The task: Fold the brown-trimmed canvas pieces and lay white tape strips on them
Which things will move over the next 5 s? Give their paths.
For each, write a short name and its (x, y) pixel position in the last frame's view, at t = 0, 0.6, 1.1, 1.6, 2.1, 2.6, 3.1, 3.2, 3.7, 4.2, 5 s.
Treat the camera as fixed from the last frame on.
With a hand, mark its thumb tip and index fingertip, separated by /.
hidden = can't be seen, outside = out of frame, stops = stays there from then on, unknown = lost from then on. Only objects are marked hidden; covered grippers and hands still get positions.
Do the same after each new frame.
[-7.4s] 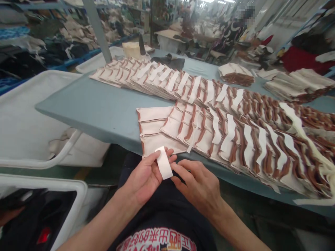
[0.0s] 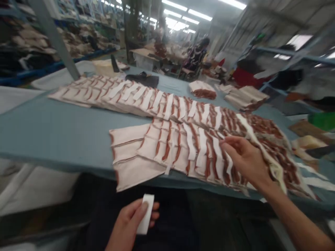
bunch of white tape strips: hidden (141, 215) (147, 209) (149, 206) (146, 200) (145, 201) (148, 202) (149, 202) (148, 203) (153, 212) (154, 227)
right hand: (220, 145)/(221, 142) (152, 223)/(143, 227) (152, 223)/(151, 231) (154, 217)/(152, 226) (151, 213)/(148, 221) (147, 209)/(146, 219) (150, 209)/(149, 215) (151, 209)/(150, 215) (150, 208)/(150, 216) (160, 204)/(158, 209) (160, 220)/(159, 227)

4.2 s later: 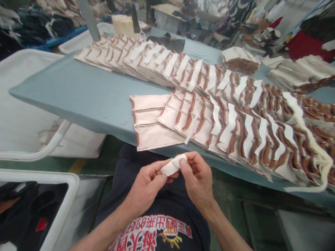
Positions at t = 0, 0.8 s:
bunch of white tape strips: (173, 166) (174, 177)
left hand: (172, 172)/(178, 165) (178, 181)/(182, 188)
right hand: (180, 161)/(178, 164) (180, 172)/(180, 177)

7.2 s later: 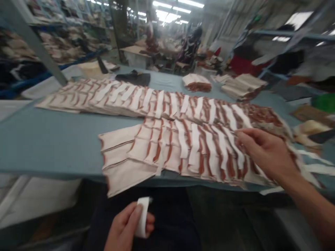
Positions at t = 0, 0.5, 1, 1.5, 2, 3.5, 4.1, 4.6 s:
bunch of white tape strips: hidden (124, 231) (119, 228) (118, 235) (122, 241) (137, 228) (121, 231) (92, 229)
white tape strip: hidden hidden hidden hidden hidden hidden (142, 233) (169, 220)
right hand: (233, 137)/(231, 137) (142, 234)/(136, 227) (135, 246)/outside (125, 250)/outside (129, 243)/outside (131, 234)/(134, 240) (142, 235)/(144, 245) (189, 217)/(192, 229)

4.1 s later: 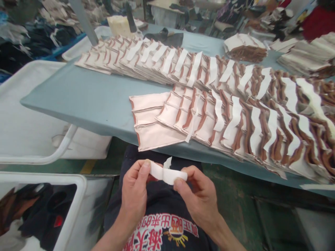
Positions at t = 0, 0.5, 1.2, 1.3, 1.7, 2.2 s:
bunch of white tape strips: (157, 170) (134, 162) (147, 178) (159, 172) (144, 215) (193, 173)
white tape strip: (175, 176) (212, 170) (209, 161) (214, 179) hidden (233, 197)
left hand: (153, 162)/(155, 170) (105, 153)/(105, 161) (128, 183)/(130, 182) (130, 187)/(133, 179) (149, 184)/(155, 168) (196, 178)/(200, 190)
right hand: (176, 178)/(177, 185) (244, 170)/(240, 183) unknown

